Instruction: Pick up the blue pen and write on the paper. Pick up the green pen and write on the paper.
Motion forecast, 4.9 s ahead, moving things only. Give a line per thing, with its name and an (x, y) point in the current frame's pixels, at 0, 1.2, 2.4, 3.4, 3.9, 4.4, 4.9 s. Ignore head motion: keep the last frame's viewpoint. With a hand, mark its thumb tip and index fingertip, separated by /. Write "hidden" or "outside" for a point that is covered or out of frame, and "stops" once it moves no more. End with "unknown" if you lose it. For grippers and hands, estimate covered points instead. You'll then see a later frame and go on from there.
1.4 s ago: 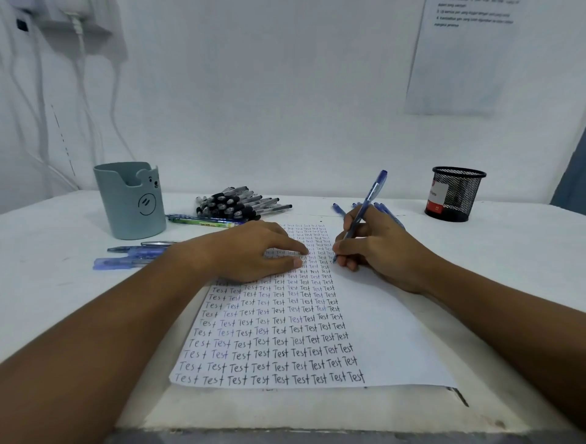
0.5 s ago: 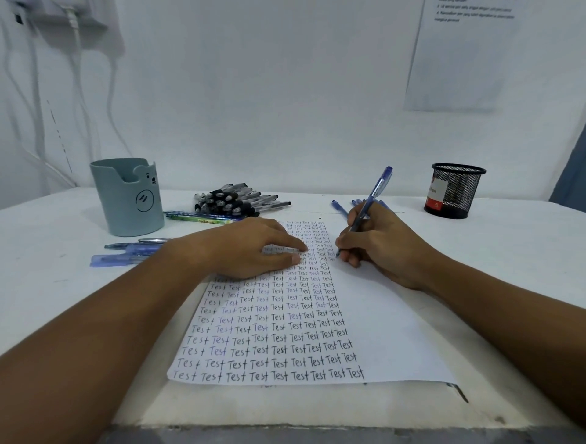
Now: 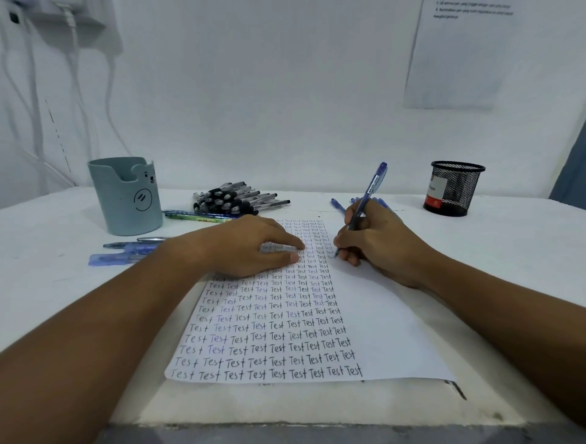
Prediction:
blue pen: (362, 208) (375, 199) (374, 208) hidden hidden hidden hidden
green pen: (199, 218) (218, 219) (232, 216) (294, 217) (304, 199) (339, 194) (363, 215)
left hand: (300, 255)/(308, 247) (208, 212)/(221, 209) (234, 208)/(243, 216) (287, 214)/(293, 210) (290, 209)/(289, 201) (271, 194)/(278, 189) (298, 246)/(304, 237)
right hand: (336, 242)/(345, 223) (370, 174)/(353, 187) (370, 212)/(371, 216) (302, 219)/(301, 214) (331, 190)/(328, 189) (354, 183)/(348, 186) (336, 237)/(346, 210)

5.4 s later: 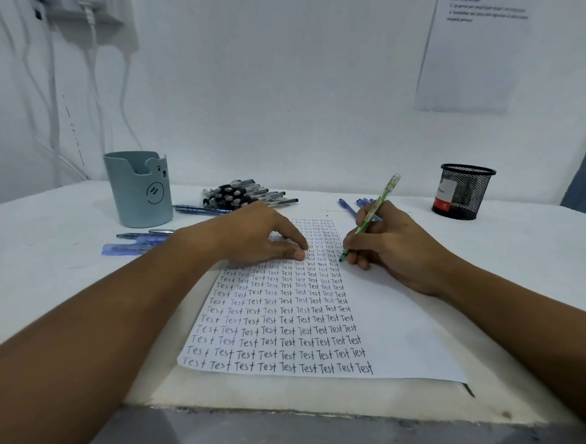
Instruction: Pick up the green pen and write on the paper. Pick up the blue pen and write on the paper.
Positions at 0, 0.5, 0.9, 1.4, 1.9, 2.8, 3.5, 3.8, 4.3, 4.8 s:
green pen: (371, 216) (372, 215) (373, 215) (376, 212) (346, 201) (335, 210) outside outside outside hidden
left hand: (307, 253)/(312, 245) (307, 253)/(313, 246) (308, 253)/(312, 245) (308, 254)/(311, 246) (301, 212)/(315, 159) (301, 211)/(292, 209) outside outside outside outside
right hand: (345, 243)/(358, 222) (346, 243)/(357, 222) (348, 243)/(360, 220) (351, 239)/(364, 219) (350, 215)/(343, 212) (354, 217)/(353, 206) outside outside outside outside

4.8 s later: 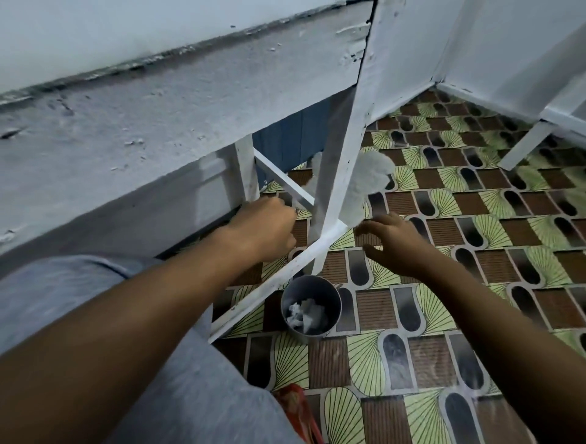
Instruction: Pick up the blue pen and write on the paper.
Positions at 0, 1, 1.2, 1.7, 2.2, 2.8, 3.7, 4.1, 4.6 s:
left hand: (295, 228)/(287, 228) outside outside outside outside outside outside outside outside
right hand: (361, 247)/(354, 228) outside outside outside outside outside outside outside outside

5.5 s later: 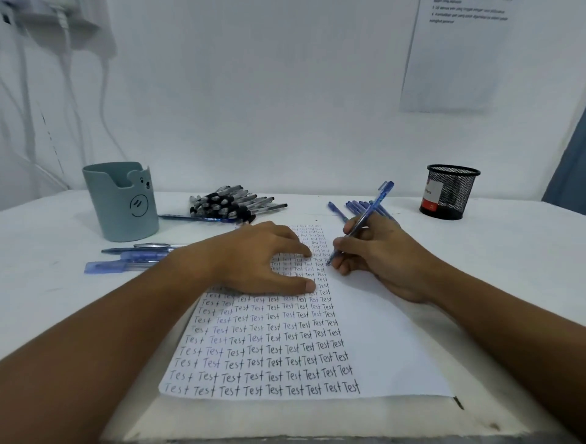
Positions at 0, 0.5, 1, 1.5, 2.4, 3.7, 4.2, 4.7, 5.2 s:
blue pen: (361, 222) (363, 223) (361, 223) (362, 223) (367, 224) (354, 202) (346, 206) (334, 208) (334, 207)
left hand: (315, 283)/(313, 252) (314, 283)/(312, 253) (314, 283)/(312, 254) (314, 284)/(313, 254) (314, 285)/(314, 253) (223, 217)/(225, 221) (211, 219)/(201, 235) (217, 222)/(213, 223) (211, 224)/(204, 214)
right hand: (334, 242)/(345, 227) (335, 252)/(346, 235) (333, 251)/(344, 236) (335, 255)/(346, 236) (339, 253)/(350, 232) (349, 191)/(346, 192) (338, 196)/(345, 201) (338, 206)/(326, 195) (341, 206)/(330, 195)

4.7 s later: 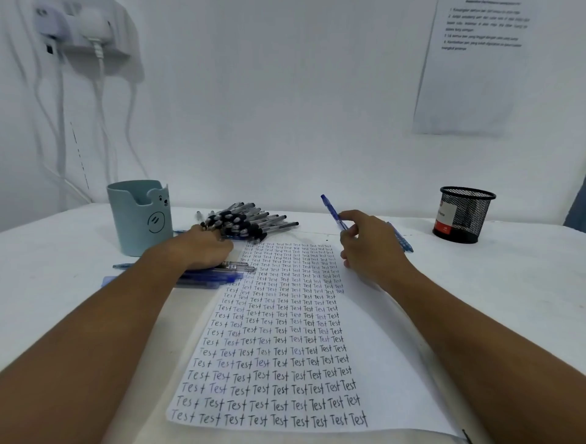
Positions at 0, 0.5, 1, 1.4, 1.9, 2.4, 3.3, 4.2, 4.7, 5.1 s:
blue pen: (344, 228) (344, 227) (345, 228) (357, 231) (385, 234) hidden hidden hidden hidden hidden
blue pen: (212, 236) (217, 237) (220, 240) (213, 248) (255, 243) (275, 245) (288, 243) (317, 223) (376, 216) (394, 239)
left hand: (229, 239)/(225, 238) (223, 240)/(217, 230) (219, 245)/(213, 238) (204, 245)/(214, 242) (241, 234)/(252, 239) (267, 237)/(273, 241) (285, 235)/(291, 233) (293, 230)/(295, 224) (302, 231)/(302, 227) (304, 267)/(309, 263)
right hand: (349, 226)/(336, 214) (352, 226)/(341, 214) (355, 226)/(344, 215) (360, 235)/(355, 219) (392, 237)/(382, 242) (369, 243)/(362, 239) (348, 240)/(364, 254) (344, 212)/(338, 215) (386, 192)/(380, 185) (390, 205)/(387, 195)

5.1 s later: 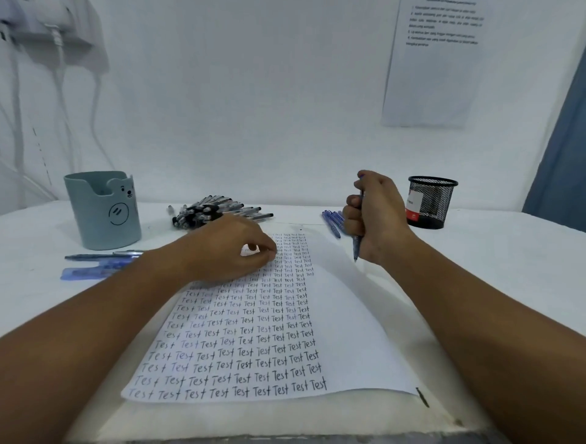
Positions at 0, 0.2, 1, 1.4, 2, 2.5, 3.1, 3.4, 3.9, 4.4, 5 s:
blue pen: (359, 220) (359, 220) (344, 230) (342, 230) (343, 229) (345, 230) (344, 229) (344, 230) (324, 193) (322, 200) (355, 222)
silver pen: (131, 252) (131, 252) (131, 252) (131, 252) (131, 252) (131, 252) (131, 252) (131, 252) (131, 252) (201, 253) (225, 232)
left hand: (275, 253)/(281, 250) (286, 264)/(288, 261) (283, 265)/(292, 259) (282, 265)/(291, 260) (282, 265)/(291, 260) (282, 264)/(291, 259) (282, 264)/(291, 259) (249, 236)/(261, 240) (189, 235)/(211, 241) (192, 239)/(209, 244) (210, 229)/(226, 236)
right hand: (358, 190)/(355, 181) (354, 195)/(355, 180) (316, 260)/(326, 239) (316, 263)/(327, 246) (317, 262)/(328, 246) (320, 263)/(328, 245) (319, 261)/(328, 246) (320, 261)/(327, 246) (314, 186)/(305, 196) (313, 183)/(300, 193) (357, 216)/(354, 219)

